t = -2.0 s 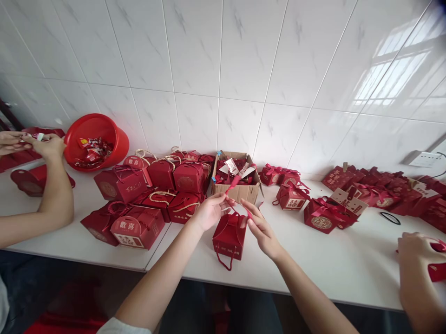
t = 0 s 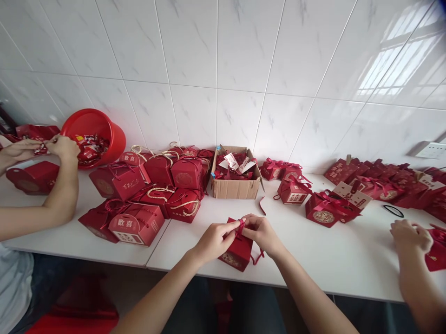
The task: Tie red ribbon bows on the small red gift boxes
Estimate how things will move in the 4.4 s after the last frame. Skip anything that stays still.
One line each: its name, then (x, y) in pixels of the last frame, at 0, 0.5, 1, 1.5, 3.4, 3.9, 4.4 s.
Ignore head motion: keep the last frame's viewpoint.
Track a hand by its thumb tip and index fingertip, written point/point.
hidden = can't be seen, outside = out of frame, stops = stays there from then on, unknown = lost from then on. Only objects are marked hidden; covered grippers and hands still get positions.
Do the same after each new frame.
small red gift box: (237, 248) (236, 251) (238, 248) (244, 248) (431, 227) stops
small red gift box: (118, 179) (118, 179) (118, 179) (118, 179) (216, 222) (225, 237) (230, 240)
red satin ribbon: (240, 225) (241, 231) (240, 236) (243, 239) (361, 217) stops
left hand: (235, 232)/(243, 222) (236, 229)/(244, 231) (217, 237)/(219, 245) (218, 252)/(222, 236) (213, 232)/(199, 208) (229, 261)/(209, 222) (229, 264)/(218, 226)
right hand: (241, 229)/(240, 232) (245, 237)/(242, 239) (259, 233)/(259, 236) (248, 268)/(260, 221) (314, 258)/(329, 251) (260, 186)/(259, 186) (259, 161)/(257, 166)

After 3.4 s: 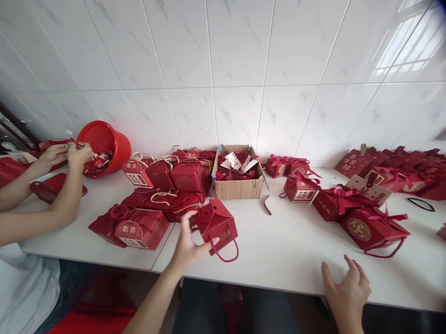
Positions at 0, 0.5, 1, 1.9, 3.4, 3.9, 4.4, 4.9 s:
small red gift box: (216, 225) (227, 240) (233, 243) (235, 236) (235, 236) (235, 236) (234, 243) (235, 246)
red satin ribbon: hidden hidden (261, 176) (267, 244) (268, 264) (268, 259) (263, 268) (257, 274)
left hand: (213, 236)/(198, 212) (232, 266)/(210, 226) (232, 268)/(219, 229) (222, 259)/(217, 234) (239, 263)/(239, 260) (229, 248)/(233, 231) (230, 241)/(235, 230) (232, 236)/(236, 233)
right hand: (324, 261)/(343, 253) (261, 185)/(261, 186) (259, 160)/(258, 165) (272, 256)/(261, 236) (260, 275)/(263, 288) (271, 235)/(273, 248) (248, 227)/(251, 237) (241, 232)/(242, 239)

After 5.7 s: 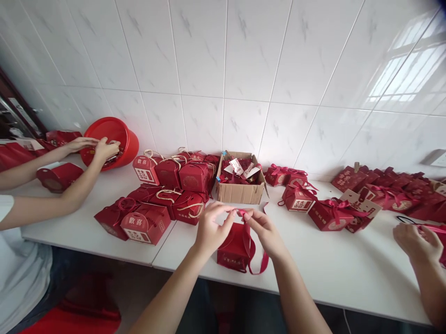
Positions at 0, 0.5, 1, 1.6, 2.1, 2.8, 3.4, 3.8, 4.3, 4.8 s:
red satin ribbon: (251, 237) (259, 237) (266, 236) (267, 233) (248, 234) (223, 231) (237, 228) (237, 228) (250, 224) (248, 215)
left hand: (233, 213)/(236, 210) (229, 241)/(222, 234) (215, 234)/(214, 231) (219, 222)/(218, 235) (211, 233)/(206, 246) (182, 236)/(178, 248) (209, 223)/(213, 217) (205, 214)/(208, 213) (222, 207)/(219, 203) (238, 204)/(243, 198)
right hand: (246, 215)/(242, 223) (281, 223)/(277, 233) (232, 229)/(231, 242) (225, 230)/(223, 237) (263, 232)/(262, 239) (257, 244)/(253, 238) (268, 229)/(264, 228) (264, 227)/(262, 229) (271, 212)/(270, 215) (235, 212)/(237, 214)

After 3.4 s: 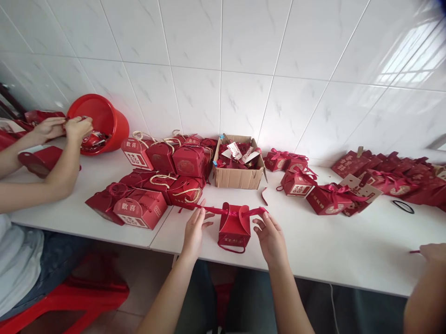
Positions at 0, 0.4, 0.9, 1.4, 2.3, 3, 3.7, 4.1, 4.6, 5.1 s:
red satin ribbon: (233, 212) (233, 213) (246, 209) (244, 199) (248, 185) (249, 204) (241, 215) (236, 214) stops
left hand: (204, 208)/(208, 202) (199, 200)/(203, 198) (217, 192)/(214, 188) (234, 189)/(240, 183) (233, 200)/(231, 204) (220, 182)/(223, 188) (221, 204)/(219, 196) (219, 204)/(216, 214) (237, 211)/(239, 215) (230, 220)/(238, 214)
right hand: (265, 214)/(262, 212) (261, 211)/(259, 214) (270, 197)/(268, 200) (230, 198)/(233, 200) (241, 184)/(240, 202) unknown

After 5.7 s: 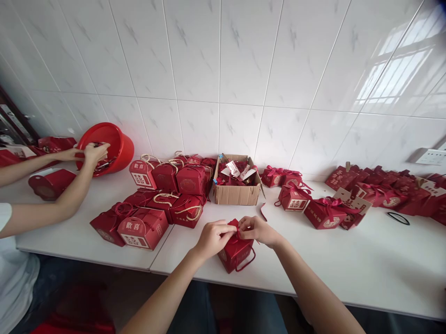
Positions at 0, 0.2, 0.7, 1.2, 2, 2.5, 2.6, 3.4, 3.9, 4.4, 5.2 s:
small red gift box: (235, 248) (233, 243) (237, 247) (356, 236) stops
red gift box with white label: (143, 228) (143, 228) (143, 228) (143, 228) (162, 243) (241, 232) stops
red satin ribbon: (236, 229) (231, 230) (233, 237) (360, 224) stops
red satin ribbon: hidden hidden hidden hidden hidden hidden hidden hidden (223, 182) (205, 216) (245, 301)
left hand: (231, 229)/(237, 232) (218, 224)/(223, 226) (207, 242)/(204, 229) (185, 235)/(176, 225) (172, 253)/(136, 240) (228, 199)/(224, 188) (234, 179)/(233, 173) unknown
right hand: (240, 235)/(240, 237) (247, 229)/(248, 231) (246, 256)/(251, 218) (277, 257)/(286, 243) (274, 259)/(277, 249) stops

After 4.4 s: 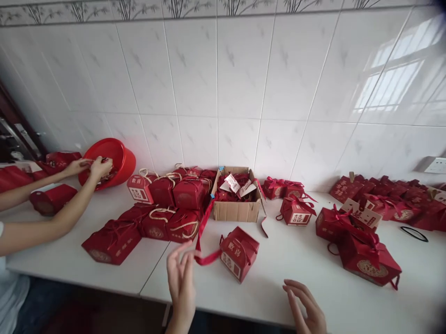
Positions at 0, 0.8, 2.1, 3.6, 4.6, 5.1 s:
red gift box with white label: (239, 253) (239, 253) (239, 253) (238, 268) (242, 270) (241, 273)
red satin ribbon: (201, 237) outside (257, 313) (259, 300) (255, 300) (252, 293)
left hand: (191, 255)/(188, 246) outside unknown
right hand: (288, 298)/(281, 293) (267, 309)/(259, 321) (277, 256)/(277, 257) (257, 266)/(268, 269) (252, 265)/(258, 269) (258, 264)/(259, 269)

